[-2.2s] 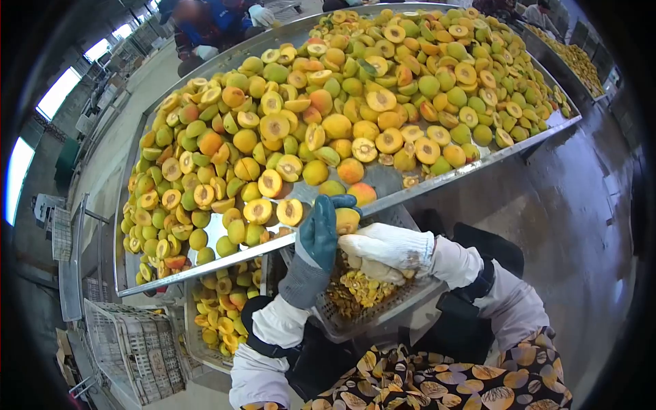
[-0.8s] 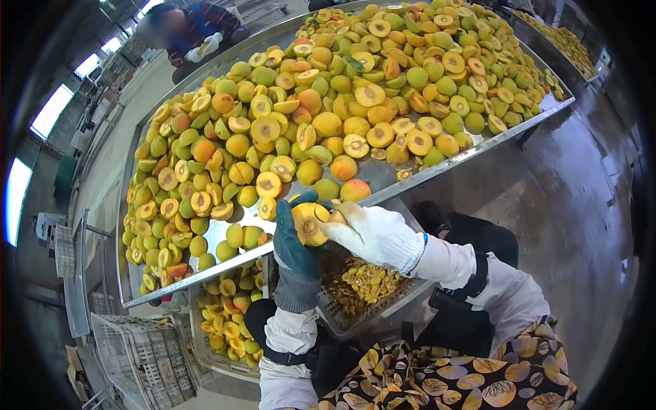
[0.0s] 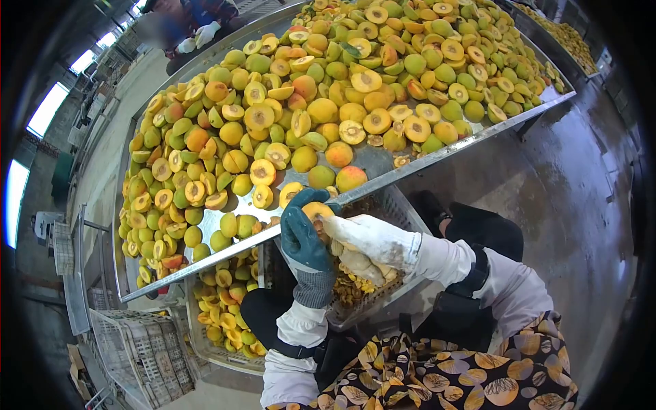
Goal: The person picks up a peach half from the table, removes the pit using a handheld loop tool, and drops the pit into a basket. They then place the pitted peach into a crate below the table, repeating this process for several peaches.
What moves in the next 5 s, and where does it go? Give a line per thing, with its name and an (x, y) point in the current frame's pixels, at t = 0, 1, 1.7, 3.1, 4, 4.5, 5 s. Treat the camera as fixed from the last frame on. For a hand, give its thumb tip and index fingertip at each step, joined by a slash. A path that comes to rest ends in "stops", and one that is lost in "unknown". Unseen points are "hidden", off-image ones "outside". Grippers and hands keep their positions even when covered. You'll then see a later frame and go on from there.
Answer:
loop pitting tool: (340, 239) (354, 246) (341, 250) (318, 217) (333, 220) (318, 230) (352, 243)
yellow peach half: (220, 241) (220, 241) (226, 221) (293, 196) (307, 193) (296, 210) (191, 277)
left hand: (290, 214)/(310, 193) (221, 251)/(223, 250) (233, 221)/(223, 221) (260, 194)/(294, 175) (276, 187)/(310, 172) (260, 188)/(301, 181) (173, 271)/(185, 257)
right hand: (330, 223)/(340, 258) (348, 257)/(367, 244) (336, 269)/(347, 255) (305, 203)/(322, 239) (315, 198)/(329, 233) (313, 229)/(335, 249) (350, 256)/(370, 244)

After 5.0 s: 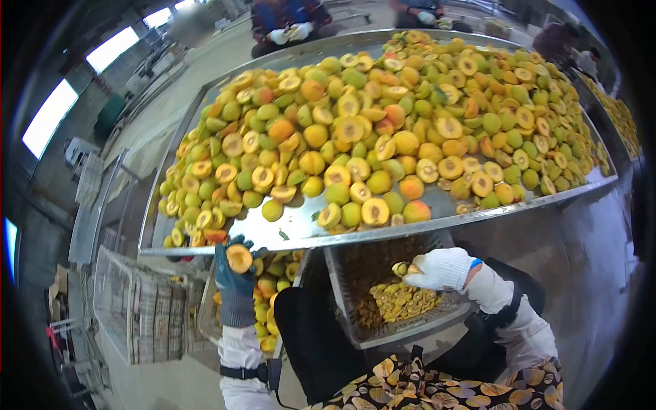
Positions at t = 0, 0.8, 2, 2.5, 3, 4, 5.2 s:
loop pitting tool: (408, 270) (404, 273) (392, 227) (381, 227) (379, 225) (387, 226) (427, 255)
orange-yellow peach half: (283, 193) (266, 187) (376, 222) (377, 220) (374, 218) (383, 218) (411, 229)
left hand: (223, 245)/(238, 236) (282, 187)/(260, 187) (368, 210)/(371, 199) (357, 215)/(371, 202) (354, 216)/(365, 199) (363, 218)/(378, 201) (400, 210)/(418, 211)
right hand: (405, 280)/(421, 275) (396, 287)/(414, 283) (390, 240)/(405, 238) (379, 253)/(375, 238) (375, 237)/(386, 238) (384, 236)/(392, 235) (423, 231)/(425, 267)

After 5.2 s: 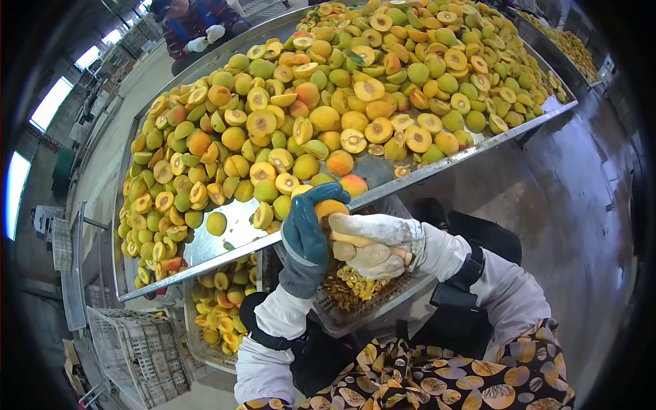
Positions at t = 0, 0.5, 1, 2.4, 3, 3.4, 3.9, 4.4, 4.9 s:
loop pitting tool: (351, 239) (368, 238) (346, 237) (350, 249) (347, 249) (340, 249) (370, 251) (357, 254) (303, 214)
orange-yellow peach half: (330, 213) (247, 263) hidden hidden hidden hidden hidden hidden hidden
yellow-green peach half: (216, 223) (216, 223) (220, 213) (323, 221) (323, 224) (320, 225) hidden hidden hidden
orange-yellow peach half: (262, 173) (262, 173) (262, 173) (262, 173) (262, 173) (262, 173) (262, 173) (269, 178) (286, 207)
left hand: (303, 199)/(334, 191) (232, 241)/(242, 248) (230, 207)/(225, 198) (302, 212)/(324, 205) (302, 219)/(326, 204) (297, 215)/(326, 208) (199, 245)/(193, 246) (282, 181)/(264, 176) (251, 188)/(291, 178)
right hand: (340, 213)/(352, 252) (366, 249)/(389, 240) (341, 252)/(357, 250) (338, 227)/(345, 264) (336, 225)/(348, 261) (333, 228)/(347, 263) (367, 264)/(383, 258) (351, 267)/(368, 257) (303, 230)/(319, 223)

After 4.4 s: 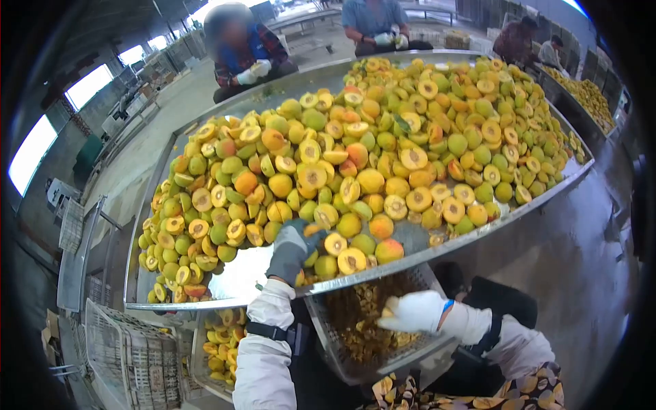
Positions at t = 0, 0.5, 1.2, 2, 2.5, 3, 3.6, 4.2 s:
loop pitting tool: (388, 312) (354, 274) (377, 302) (378, 310) (389, 314) (372, 307) (371, 304) (367, 289)
orange-yellow peach half: (312, 230) (339, 266) (361, 278) (367, 289) hidden hidden hidden hidden
yellow-green peach half: (313, 253) (313, 253) (313, 253) (313, 253) (313, 253) (320, 278) (346, 293) (350, 286)
left hand: (325, 235)/(306, 227) (310, 244)/(345, 240) (334, 271)/(361, 259) (343, 269)/(377, 276) (252, 288)/(240, 289) (305, 267)/(328, 250) (337, 282)/(350, 269) (342, 280)/(349, 269)
right hand: (383, 323)/(397, 315) (355, 290)/(365, 283) (371, 287)/(372, 319) (376, 291)/(383, 325) (385, 326)/(403, 320) (379, 314)/(384, 338) (369, 316)/(379, 321) (363, 314)/(376, 290)

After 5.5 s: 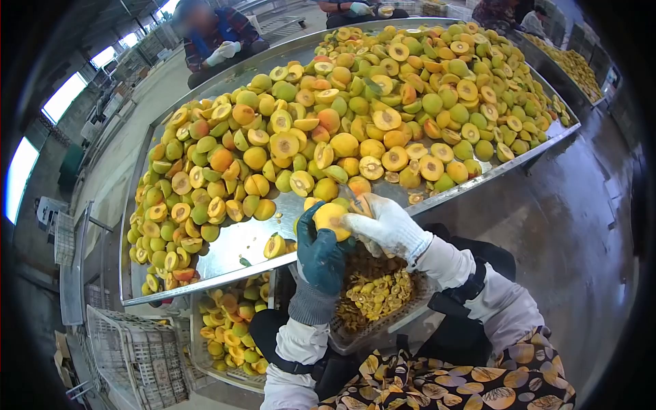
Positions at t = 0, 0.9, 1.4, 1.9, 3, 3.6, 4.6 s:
loop pitting tool: (355, 205) (319, 211) (312, 208) (314, 201) (317, 212) (347, 244) (360, 250)
yellow-green peach half: (331, 220) (307, 209) (302, 205) (307, 200) (311, 203) (328, 219) (344, 228)
left hand: (326, 232)/(320, 204) (317, 201)/(302, 190) (286, 195)/(300, 190) (291, 195)/(300, 190) (292, 191)/(312, 187) (310, 209)/(334, 209) (319, 214)/(349, 211)
right hand: (343, 218)/(354, 222) (315, 223)/(333, 214) (309, 227)/(318, 216) (310, 206)/(329, 233) (312, 205)/(329, 238) (335, 222)/(343, 257) (357, 226)/(363, 265)

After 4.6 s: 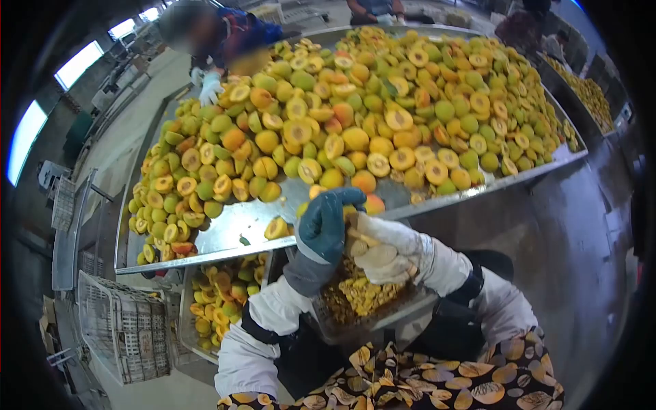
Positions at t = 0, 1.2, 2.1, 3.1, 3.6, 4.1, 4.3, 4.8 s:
loop pitting tool: (362, 237) (333, 261) (337, 254) (352, 254) (354, 269) (330, 248) (345, 250) (355, 233)
yellow-green peach half: (348, 214) (328, 248) (321, 230) (248, 252) hidden hidden hidden hidden
yellow peach half: (265, 168) (265, 168) (265, 168) (265, 168) (264, 163) (282, 214) (317, 234) (318, 232)
left hand: (327, 198)/(355, 199) (321, 229)/(333, 240) (296, 211)/(330, 211) (228, 234)/(245, 238) (285, 183)/(268, 165) (290, 217)/(279, 194) (327, 235)/(311, 210) (328, 239)/(316, 217)
right hand: (361, 214)/(362, 251) (321, 267)/(333, 287) (338, 232)/(335, 270) (347, 266)/(365, 257) (353, 282)/(369, 271) (337, 243)/(342, 278) (342, 229)/(335, 264) (349, 241)/(363, 258)

